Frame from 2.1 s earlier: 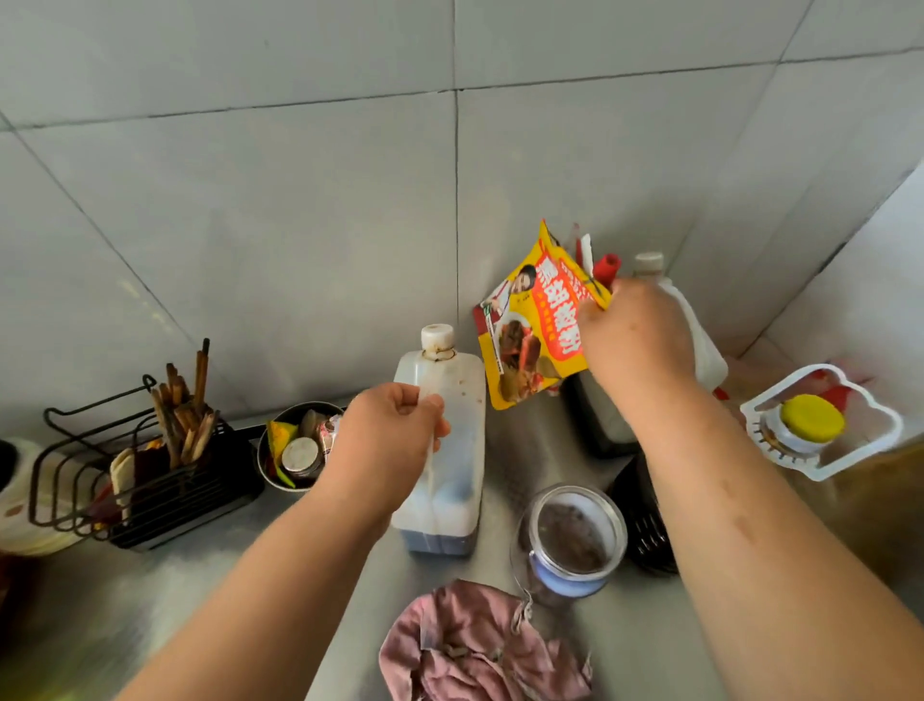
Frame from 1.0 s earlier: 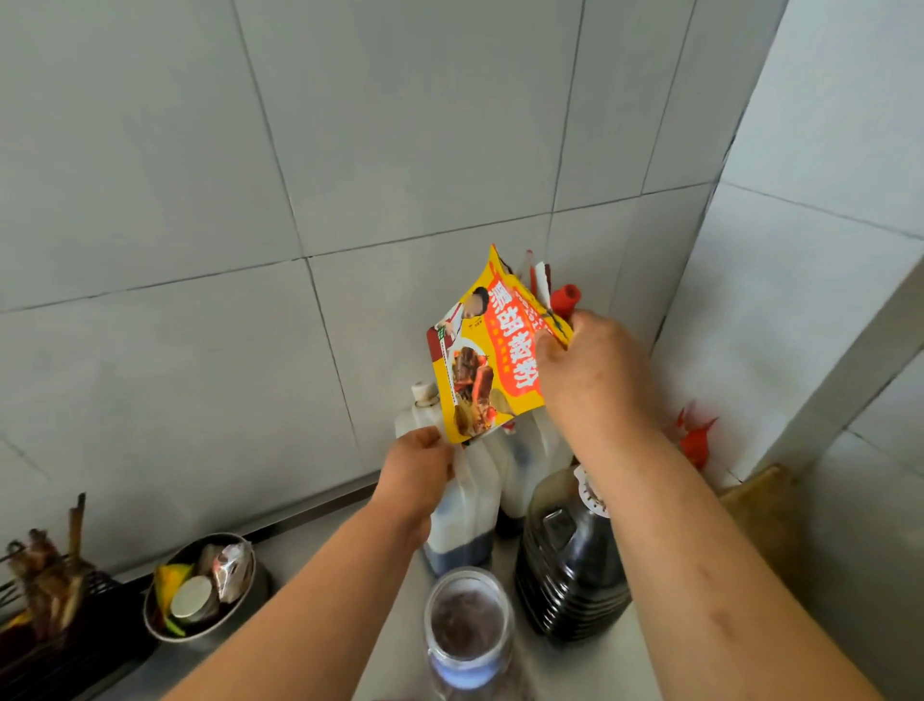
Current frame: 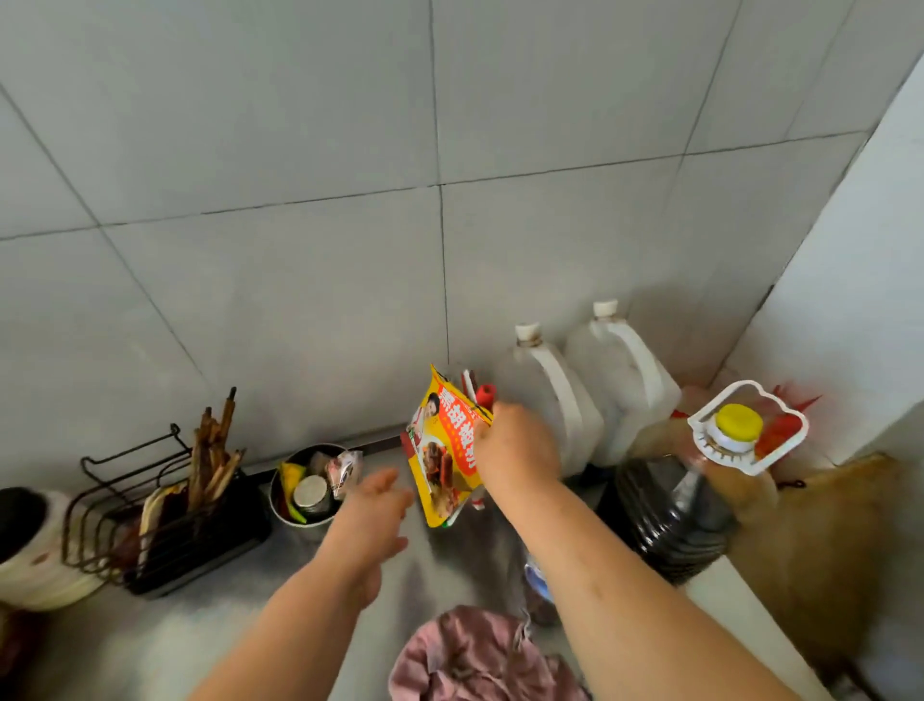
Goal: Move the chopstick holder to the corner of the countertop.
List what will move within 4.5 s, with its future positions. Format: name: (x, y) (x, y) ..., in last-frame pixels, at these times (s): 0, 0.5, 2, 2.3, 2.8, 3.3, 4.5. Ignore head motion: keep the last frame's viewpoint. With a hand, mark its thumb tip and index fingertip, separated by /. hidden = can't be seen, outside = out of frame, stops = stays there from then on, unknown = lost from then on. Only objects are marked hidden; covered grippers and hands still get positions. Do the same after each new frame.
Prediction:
bunch of seasoning packets with yellow front: (448, 448) (456, 469) (467, 463) (471, 457) (464, 438) (469, 448) (463, 455)
pink cloth: (479, 658) (479, 658) (479, 658) (479, 658) (479, 658) (479, 658) (470, 688)
left hand: (410, 489)/(411, 468) (441, 455)/(458, 474) (444, 434)/(467, 451) (434, 442)/(457, 465) (434, 434)/(462, 454) (444, 435)/(465, 455) (273, 523)/(282, 536)
right hand: (482, 416)/(487, 416) (476, 451)/(497, 454) (544, 446)/(554, 452) (494, 491)/(511, 507) (481, 509)/(490, 509) (508, 550)/(509, 544) outside/(413, 672)

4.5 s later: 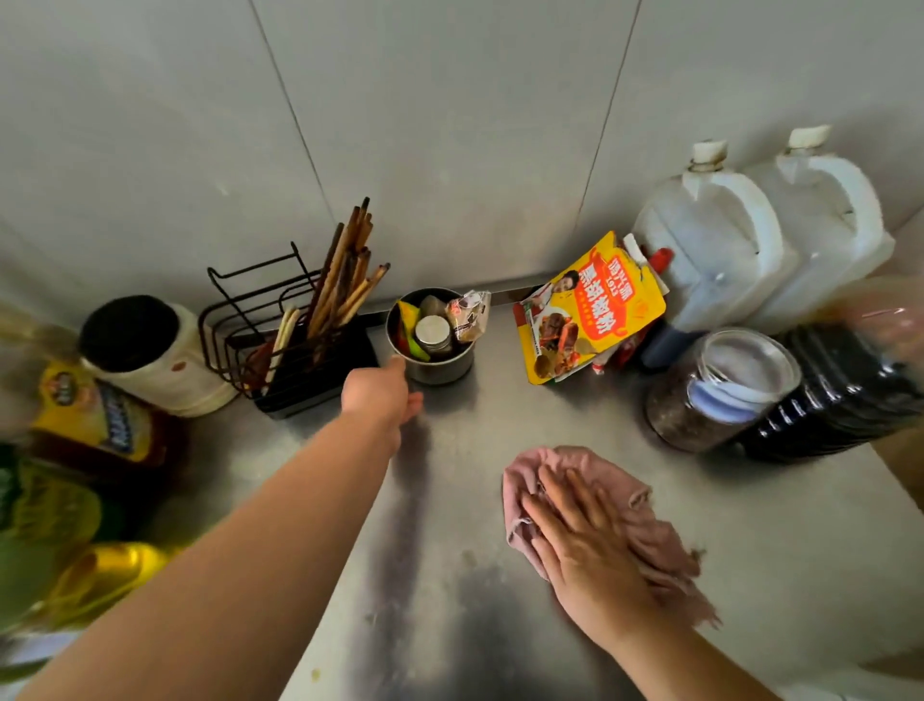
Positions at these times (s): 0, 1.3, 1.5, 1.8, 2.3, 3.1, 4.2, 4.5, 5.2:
bunch of seasoning packets with yellow front: (589, 311) (589, 311) (589, 311) (589, 311) (589, 311) (589, 311) (589, 311) (589, 311) (596, 286)
pink cloth: (599, 520) (462, 379) (438, 399) (473, 510) (447, 575) (621, 583) (554, 469) (554, 468) (545, 479)
metal cup with small condiments: (433, 337) (319, 461) (289, 482) (283, 499) (281, 560) (398, 518) (468, 369) (500, 345) (472, 341)
left hand: (395, 355)/(400, 370) (279, 499)/(285, 511) (246, 526)/(255, 533) (242, 541)/(256, 556) (229, 597)/(243, 608) (349, 538)/(356, 551) (432, 382)/(435, 390) (466, 352)/(464, 359) (437, 352)/(438, 358)
right hand: (535, 530)/(531, 503) (423, 360)/(422, 324) (408, 419)/(372, 381) (450, 539)/(421, 511) (402, 632)/(393, 583) (592, 579)/(591, 525) (524, 458)/(510, 413) (541, 437)/(531, 425) (567, 343)/(567, 362)

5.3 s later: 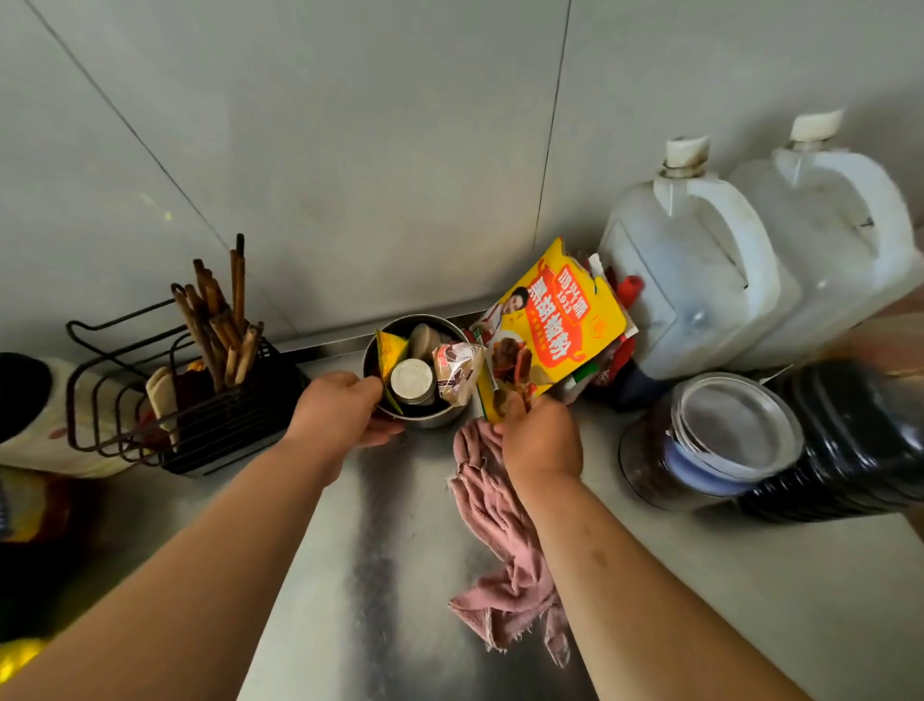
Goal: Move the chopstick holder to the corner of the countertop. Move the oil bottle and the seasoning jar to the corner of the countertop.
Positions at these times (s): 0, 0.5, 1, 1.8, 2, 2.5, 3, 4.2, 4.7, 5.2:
bunch of seasoning packets with yellow front: (552, 325) (568, 317) (580, 313) stops
pink cloth: (505, 538) (505, 538) (518, 521) (353, 624) outside outside (729, 671) outside stops
metal cup with small condiments: (420, 373) (480, 351) stops
black wire chopstick holder: (191, 393) (191, 393) (191, 393) (191, 393) (191, 393) (191, 393) (191, 393) (213, 389) (292, 397) (536, 426)
left hand: (377, 388)/(381, 395) (440, 362)/(441, 369) (450, 358)/(452, 379) outside outside outside outside outside (67, 663)/(93, 653) (208, 560)/(233, 560)
right hand: (518, 388)/(516, 409) (523, 400)/(542, 410) (453, 562)/(451, 502) (318, 633)/(319, 565) outside outside outside/(768, 625) (153, 412)/(155, 430) (228, 447)/(223, 420) (503, 474)/(485, 442)

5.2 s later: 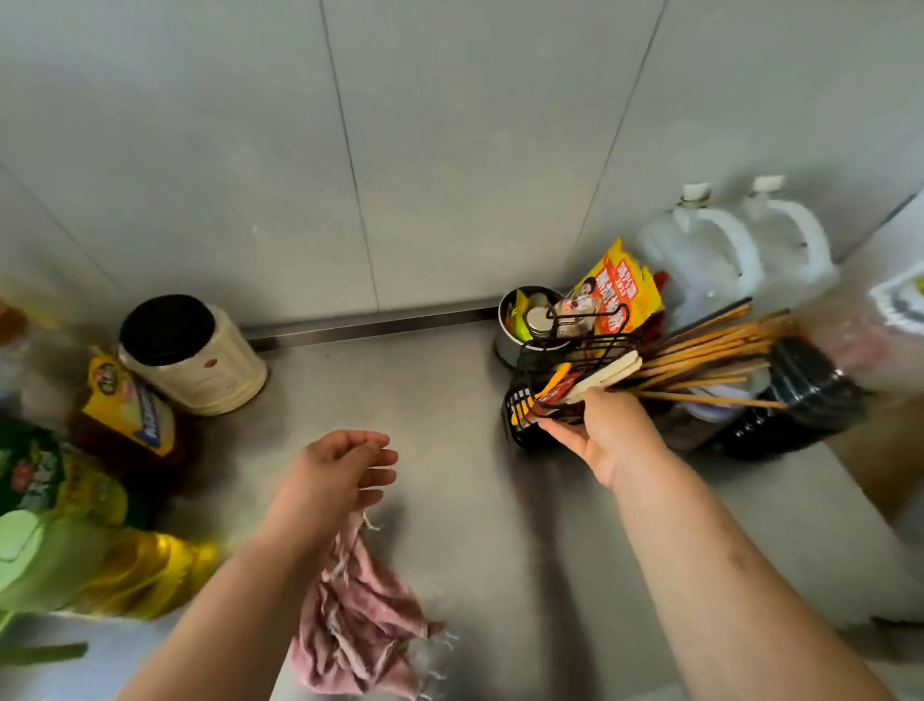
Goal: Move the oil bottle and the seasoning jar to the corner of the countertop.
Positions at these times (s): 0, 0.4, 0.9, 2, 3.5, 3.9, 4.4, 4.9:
pink cloth: (358, 614) (358, 614) (362, 545) (345, 395) (263, 670) (429, 511) (463, 587) (472, 550)
oil bottle with light green lid: (94, 567) (94, 567) (94, 567) (94, 567) (94, 567) (84, 564) (236, 500) (441, 384)
left hand: (370, 443)/(387, 444) (335, 465)/(352, 463) (245, 541)/(264, 537) (239, 524)/(247, 518) (74, 646)/(28, 623) (73, 617)/(88, 627) (234, 539)/(239, 544) (436, 414)/(433, 410)
right hand: (577, 395)/(559, 378) (552, 430)/(562, 430) (363, 546)/(363, 489) (315, 407)/(312, 369) outside/(198, 692) (390, 525)/(405, 482) (438, 605)/(423, 564) (464, 564)/(443, 542)

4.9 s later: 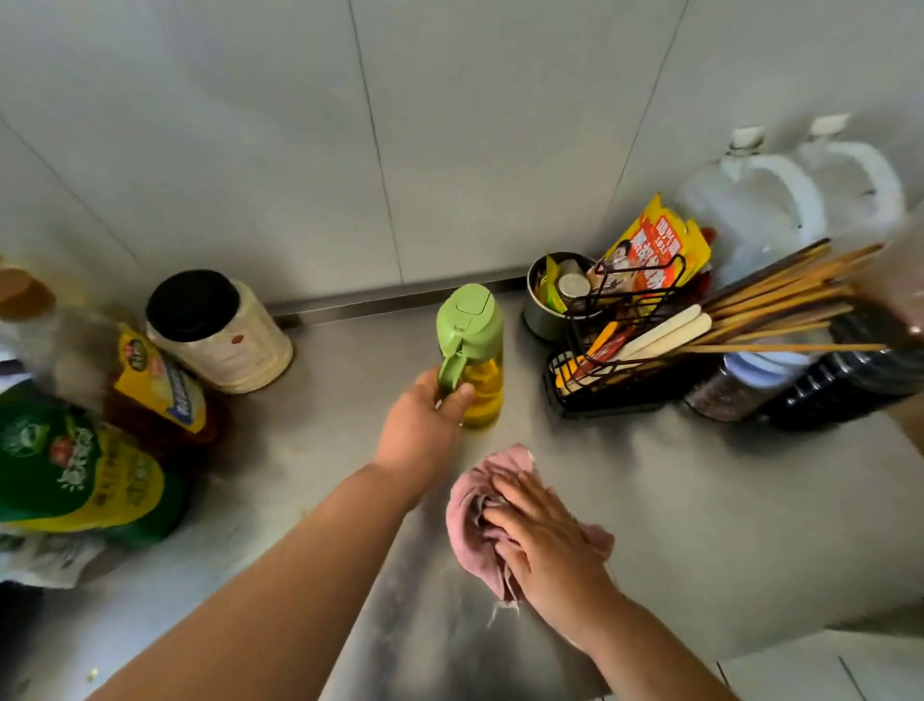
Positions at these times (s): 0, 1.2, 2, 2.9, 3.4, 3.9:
pink cloth: (508, 523) (370, 460) (371, 483) stops
oil bottle with light green lid: (472, 354) (515, 325) stops
white seasoning jar with black lid: (217, 331) (217, 331) (231, 341) (447, 301) (454, 294) (454, 294)
clear bottle with brown cap and yellow label: (115, 369) (115, 369) (115, 369) (115, 369) (119, 362) (169, 359)
left hand: (468, 384)/(465, 380) (220, 498)/(205, 478) (151, 537)/(147, 515) (240, 449)/(237, 432) (144, 521)/(140, 507) (126, 533)/(128, 518)
right hand: (501, 537)/(478, 515) (326, 494)/(325, 467) (185, 355)/(216, 273) (430, 293)/(444, 222) (26, 350)/(87, 273) (87, 324)/(108, 300)

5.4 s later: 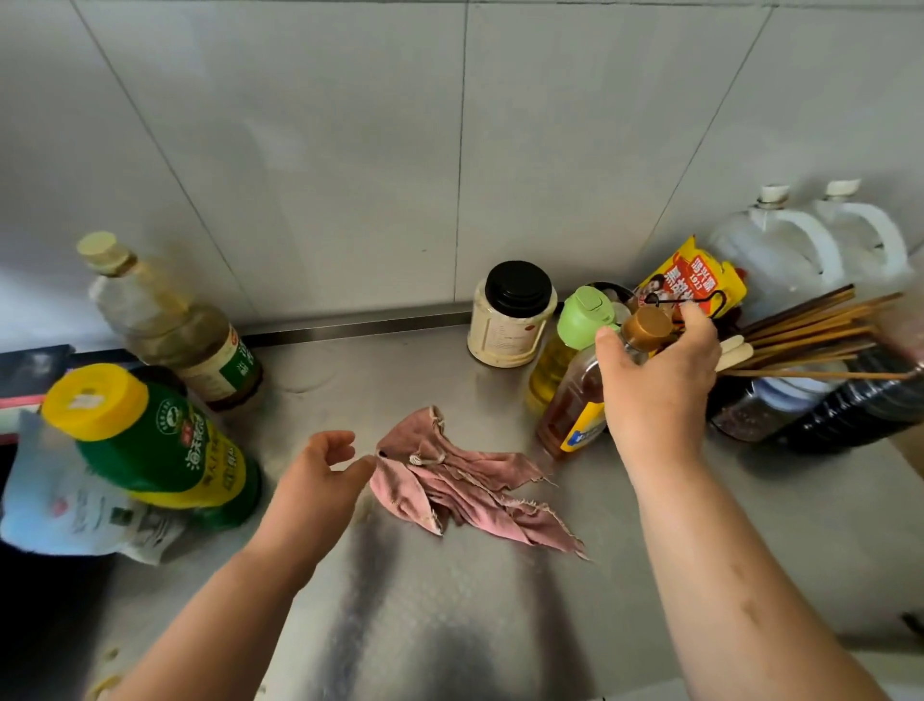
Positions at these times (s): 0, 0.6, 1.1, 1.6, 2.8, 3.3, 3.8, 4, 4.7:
green bottle with yellow cap: (159, 448) (159, 448) (142, 461) (266, 481) outside outside (923, 433) stops
light blue pouch: (75, 503) (75, 503) (74, 496) (152, 514) (775, 477) (809, 463) (790, 454) (795, 451) (797, 450)
left hand: (372, 452)/(354, 432) (192, 488)/(180, 449) (38, 515)/(45, 544) (100, 479)/(124, 520) (836, 439)/(798, 468) (864, 434)/(852, 467) (868, 457)/(838, 476) (866, 447)/(857, 468) (727, 477)/(669, 464)
right hand: (606, 328)/(683, 303) (238, 489)/(281, 401) (58, 488)/(146, 383) (222, 492)/(293, 419) outside (908, 471)/outside (856, 457)/(890, 431) (831, 488)/(849, 485) (746, 525)/(739, 538)

